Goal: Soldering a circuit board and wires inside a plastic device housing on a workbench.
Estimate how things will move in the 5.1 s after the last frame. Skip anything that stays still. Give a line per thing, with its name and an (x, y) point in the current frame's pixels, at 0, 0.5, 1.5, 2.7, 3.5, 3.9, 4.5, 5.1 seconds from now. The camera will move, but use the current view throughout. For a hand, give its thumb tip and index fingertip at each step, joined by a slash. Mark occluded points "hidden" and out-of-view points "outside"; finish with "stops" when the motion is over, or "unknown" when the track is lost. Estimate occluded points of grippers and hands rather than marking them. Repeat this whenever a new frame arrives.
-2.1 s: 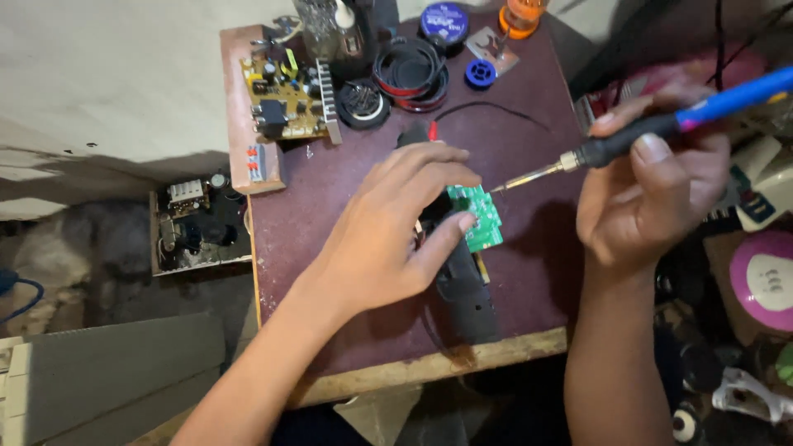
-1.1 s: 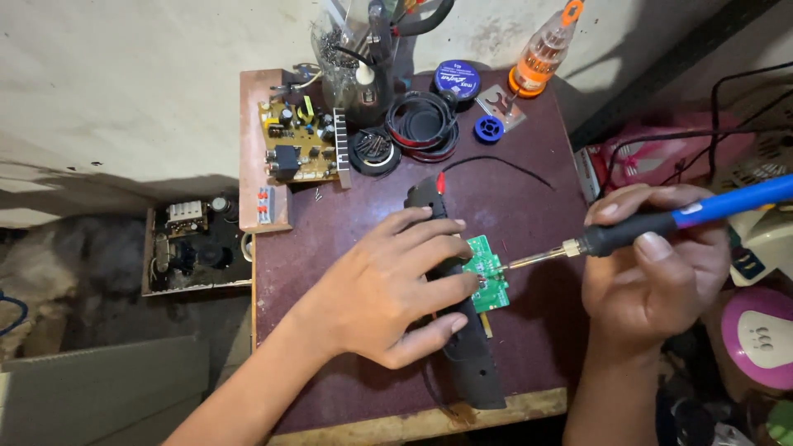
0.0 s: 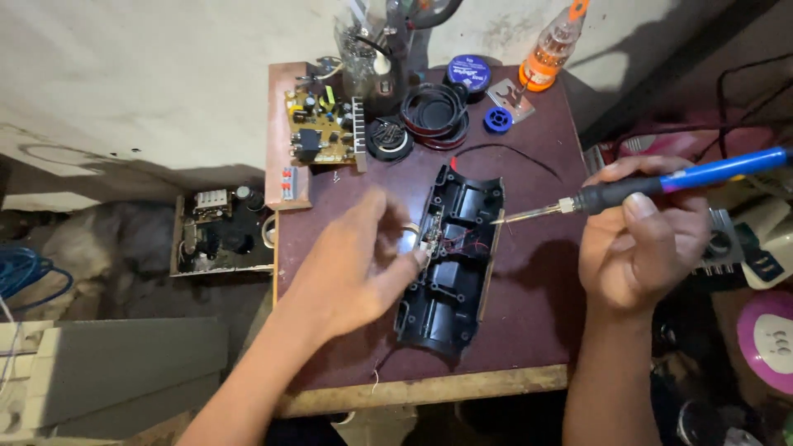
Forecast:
blue and black soldering iron: (638, 190) (638, 182) (567, 242) (578, 229) (547, 241) (548, 237) (560, 234) (599, 234)
black plastic device housing: (451, 263) (453, 283) (486, 298) (496, 267) (465, 284) (466, 278) (475, 279) (479, 269)
green circuit board: (432, 235) (429, 248) (501, 262) (523, 242) (499, 255) (500, 251) (504, 249) (508, 252)
small tape roll ring: (410, 240) (410, 240) (410, 240) (408, 243) (431, 248) (433, 254) (433, 255) (437, 262)
left hand: (420, 256)/(402, 236) (410, 303)/(383, 309) (489, 326)/(459, 306) (415, 274)/(400, 224) (434, 278)/(425, 212) (431, 285)/(425, 220) (431, 287)/(429, 218) (445, 283)/(450, 221)
right hand: (634, 204)/(646, 172) (627, 185)/(659, 179) (485, 259)/(562, 212) (512, 240)/(588, 196) (486, 253)/(547, 205) (486, 249)/(549, 204) (489, 254)/(561, 199) (556, 247)/(597, 199)

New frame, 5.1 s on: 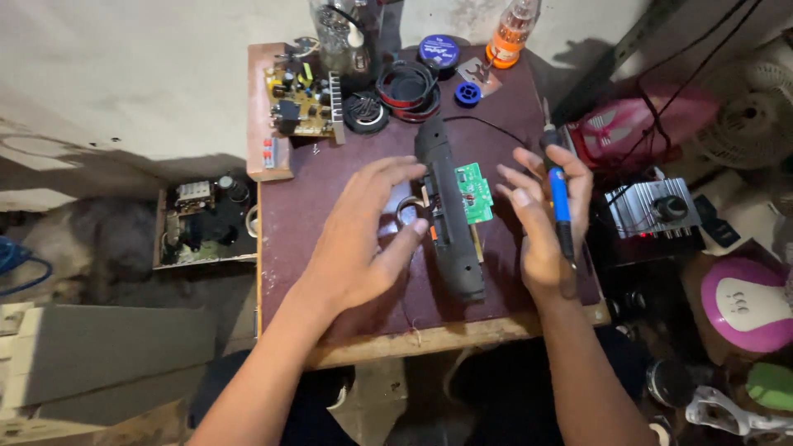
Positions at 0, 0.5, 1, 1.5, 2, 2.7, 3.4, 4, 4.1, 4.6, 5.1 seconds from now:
blue and black soldering iron: (556, 180) (591, 163) (579, 166) (576, 167) (578, 170) (614, 169) (604, 171) (604, 172) (604, 171) (623, 171) (622, 171)
small tape roll ring: (413, 213) (408, 204) (404, 195) (407, 211) (404, 207) hidden hidden hidden hidden hidden hidden
left hand: (418, 227)/(421, 167) (457, 233)/(465, 186) (404, 199)/(428, 165) (410, 240)/(416, 193) (400, 220)/(405, 175) (475, 212)/(483, 151) (466, 229)/(469, 197) (469, 229)/(467, 191) (469, 229)/(467, 193) (466, 226)/(469, 188) (463, 220)/(464, 189)
right hand: (519, 194)/(555, 151) (580, 163)/(589, 149) (571, 173)/(580, 152) (570, 172)/(581, 157) (573, 174)/(580, 155) (610, 173)/(613, 157) (598, 172)/(602, 155) (599, 174)/(601, 156) (598, 173)/(603, 156) (623, 173)/(624, 155) (624, 175)/(625, 154)

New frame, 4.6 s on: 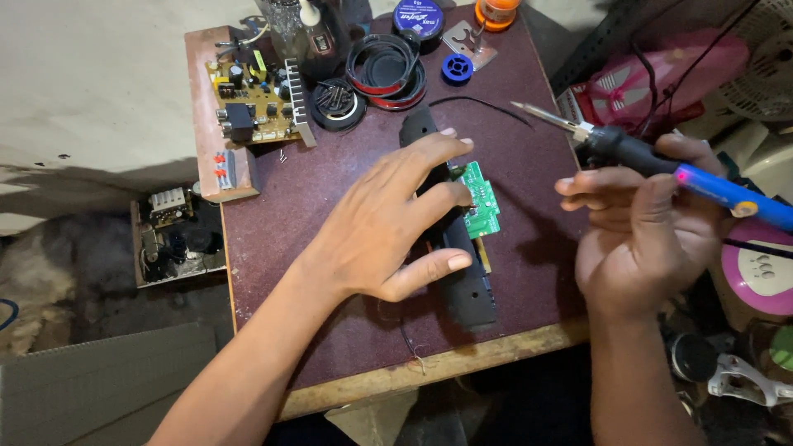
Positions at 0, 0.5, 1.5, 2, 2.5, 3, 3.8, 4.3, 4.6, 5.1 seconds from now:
black plastic device housing: (450, 225) (447, 226) (447, 224) (447, 222) (448, 216) stops
left hand: (465, 260)/(465, 202) (461, 255)/(460, 204) (461, 250)/(457, 205) (460, 249)/(461, 203) (456, 235)/(461, 195) (452, 217)/(464, 198) stops
right hand: (665, 171)/(663, 143) (667, 173)/(664, 141) (668, 173)/(665, 141) (670, 172)/(670, 144) (660, 174)/(663, 147) (687, 168)/(681, 147) (689, 166)/(686, 145) (685, 168)/(683, 147) stops

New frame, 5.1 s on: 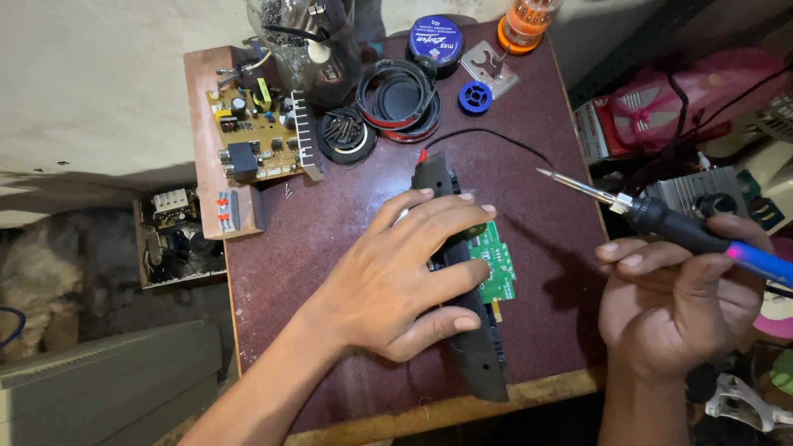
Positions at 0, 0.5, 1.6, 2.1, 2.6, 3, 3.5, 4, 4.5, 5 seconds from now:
left hand: (474, 320)/(479, 279) (470, 315)/(480, 272) (468, 312)/(480, 268) (473, 295)/(477, 258) (480, 311)/(479, 279) (479, 318)/(476, 271) (474, 317)/(480, 273) (471, 316)/(480, 273) (473, 316)/(477, 272) (479, 312)/(478, 267)

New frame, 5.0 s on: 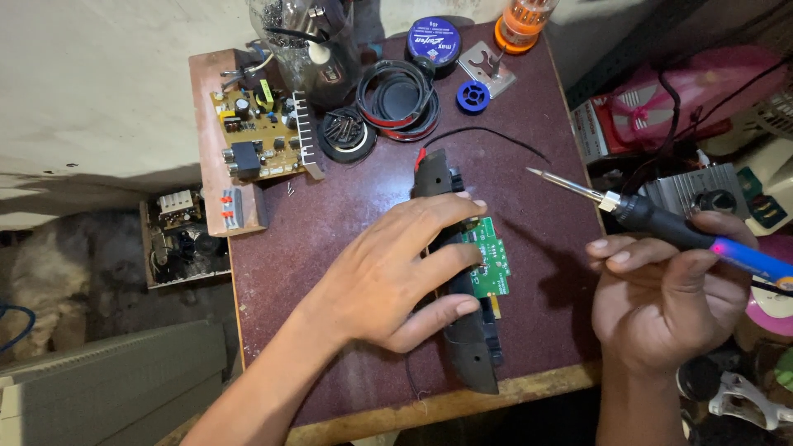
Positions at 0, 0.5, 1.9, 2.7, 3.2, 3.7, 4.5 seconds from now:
blue and black soldering iron: (691, 237) (689, 235) (570, 111) (553, 114) (541, 104) (541, 125) (541, 125)
black plastic device housing: (456, 275) (455, 273) (456, 291) (456, 291) (456, 291) (456, 291) (451, 333)
green circuit board: (487, 256) (485, 257) (463, 278) (463, 278) (463, 278) (463, 278) (483, 302)
left hand: (474, 302)/(473, 260) (471, 302)/(480, 239) (373, 281)/(378, 214) (357, 276)/(370, 222) (364, 279)/(374, 219) (379, 276)/(393, 227) (413, 422)/(299, 200)
right hand: (701, 247)/(700, 218) (695, 244)/(695, 212) (557, 84)/(551, 76) (555, 111)/(543, 112) (551, 101)/(546, 110) (487, 277)/(539, 218) (501, 378)/(525, 213)

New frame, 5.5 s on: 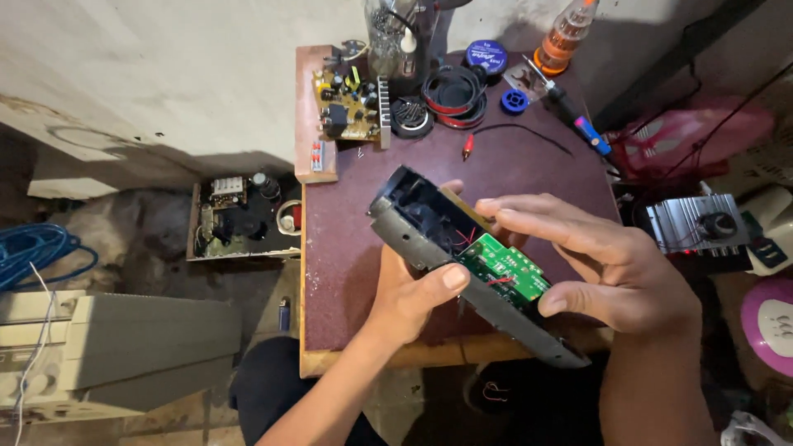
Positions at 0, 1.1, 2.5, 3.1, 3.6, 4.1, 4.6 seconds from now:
green circuit board: (506, 268) (506, 273) (502, 270) (503, 254) (501, 251) (508, 268) (504, 270)
left hand: (464, 271)/(457, 186) (460, 273)/(456, 186) (467, 267)/(461, 191) (478, 256)/(465, 199) (482, 257)/(465, 203) (469, 249)/(469, 201) (467, 250)/(463, 215)
right hand: (543, 305)/(501, 218) (542, 312)/(500, 233) (528, 291)/(512, 240) (510, 272)/(502, 265) (511, 275)/(501, 265) (535, 325)/(507, 210) (526, 307)/(486, 221)

